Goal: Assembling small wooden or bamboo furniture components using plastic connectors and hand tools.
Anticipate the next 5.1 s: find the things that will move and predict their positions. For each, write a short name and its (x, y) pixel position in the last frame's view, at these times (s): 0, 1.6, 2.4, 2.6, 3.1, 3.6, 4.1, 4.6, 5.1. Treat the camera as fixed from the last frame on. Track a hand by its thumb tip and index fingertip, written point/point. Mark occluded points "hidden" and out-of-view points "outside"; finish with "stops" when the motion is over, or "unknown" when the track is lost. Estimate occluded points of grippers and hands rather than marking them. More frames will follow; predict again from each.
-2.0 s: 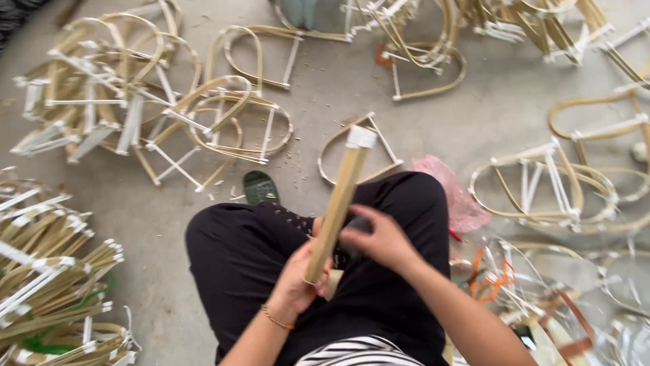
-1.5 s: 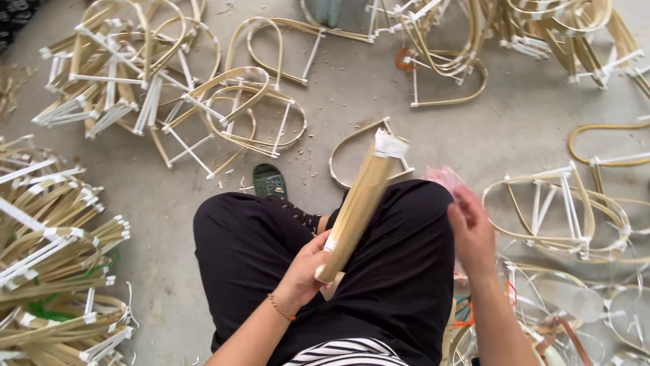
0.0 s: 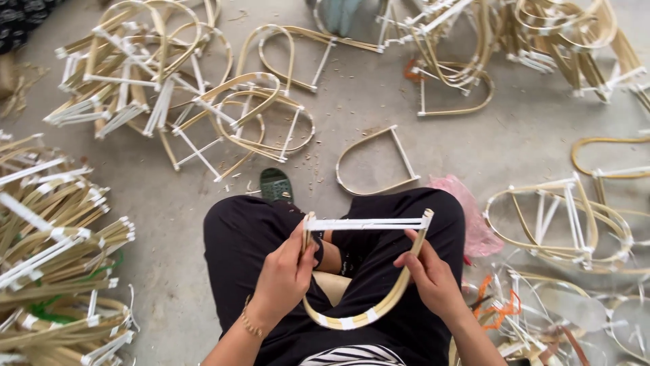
U-shaped bamboo frame bundle with white crossbars: (364, 269) (311, 270) (305, 268) (321, 278) (365, 308) (367, 314) (290, 271) hidden hidden
U-shaped bamboo frame bundle with white crossbars: (536, 217) (536, 217) (536, 217) (536, 217) (536, 217) (536, 217) (536, 217) (536, 217) (554, 215)
red and grey pruning shears: (458, 241) (458, 241) (458, 241) (453, 241) (475, 259) (411, 270) (520, 211) (443, 231) (445, 247)
left hand: (312, 247)/(310, 216) (365, 240)/(362, 254) (342, 250)/(342, 262) (349, 254)/(352, 263) (374, 257)/(372, 267) (366, 265)/(359, 271) (318, 224)/(326, 225) (207, 204)/(197, 198) (227, 204)/(217, 194)

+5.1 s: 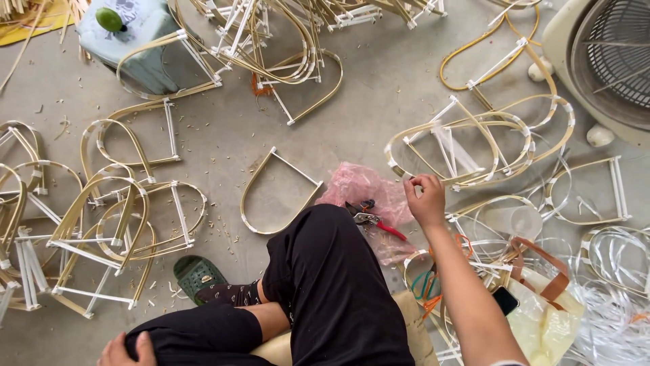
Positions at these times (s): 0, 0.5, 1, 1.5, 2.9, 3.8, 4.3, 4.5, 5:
U-shaped bamboo frame bundle with white crossbars: (443, 142) (243, 272) (262, 261) (213, 278) (282, 250) (264, 254) (279, 271) (276, 262) (331, 230)
dark grey sanding pad: (361, 206) (361, 206) (361, 206) (361, 206) (246, 293) (232, 251) (245, 279) (249, 295) (257, 297)
left hand: (148, 330)/(132, 328) (210, 312)/(219, 290) (235, 332)/(239, 308) (241, 323)/(244, 303) (273, 331)/(271, 295) (267, 335)/(271, 309) (269, 354)/(275, 319) (261, 340)/(263, 310) outside/(215, 356)
right hand: (405, 185)/(411, 186) outside/(289, 336) outside/(272, 348) (392, 192)/(392, 183) (246, 279)/(252, 235) (245, 259)/(246, 227) (255, 260)/(253, 228) (261, 288)/(256, 258) (261, 277)/(267, 271)

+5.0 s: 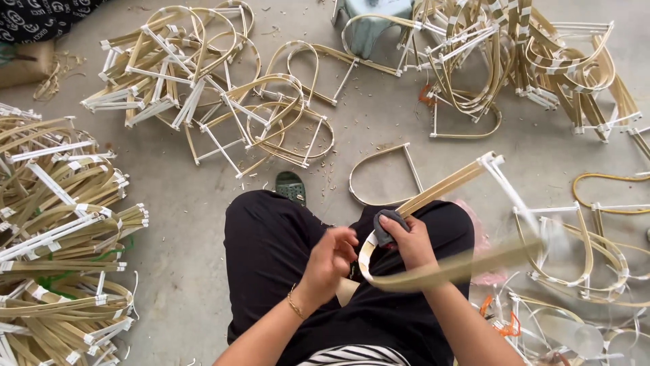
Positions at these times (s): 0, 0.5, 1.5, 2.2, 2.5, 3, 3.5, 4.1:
U-shaped bamboo frame bundle with white crossbars: (452, 229) (427, 225) (421, 251) (392, 266) (339, 217) (380, 187) (376, 263) (369, 267)
dark grey sanding pad: (388, 226) (430, 178) (375, 229) (377, 221) (447, 213) (491, 250) stops
left hand: (356, 260)/(352, 236) (361, 262)/(371, 237) (359, 254)/(368, 236) (359, 254)/(366, 246) (335, 230)/(340, 219) (347, 227)/(341, 225) (339, 225)/(329, 193) (322, 210)/(316, 186)
right hand: (382, 220)/(380, 221) (415, 178)/(432, 164) (362, 232)/(369, 204) (365, 223)/(382, 197) (432, 218)/(448, 202) (421, 249)/(436, 219) (424, 254)/(411, 239) (412, 274)/(404, 258)

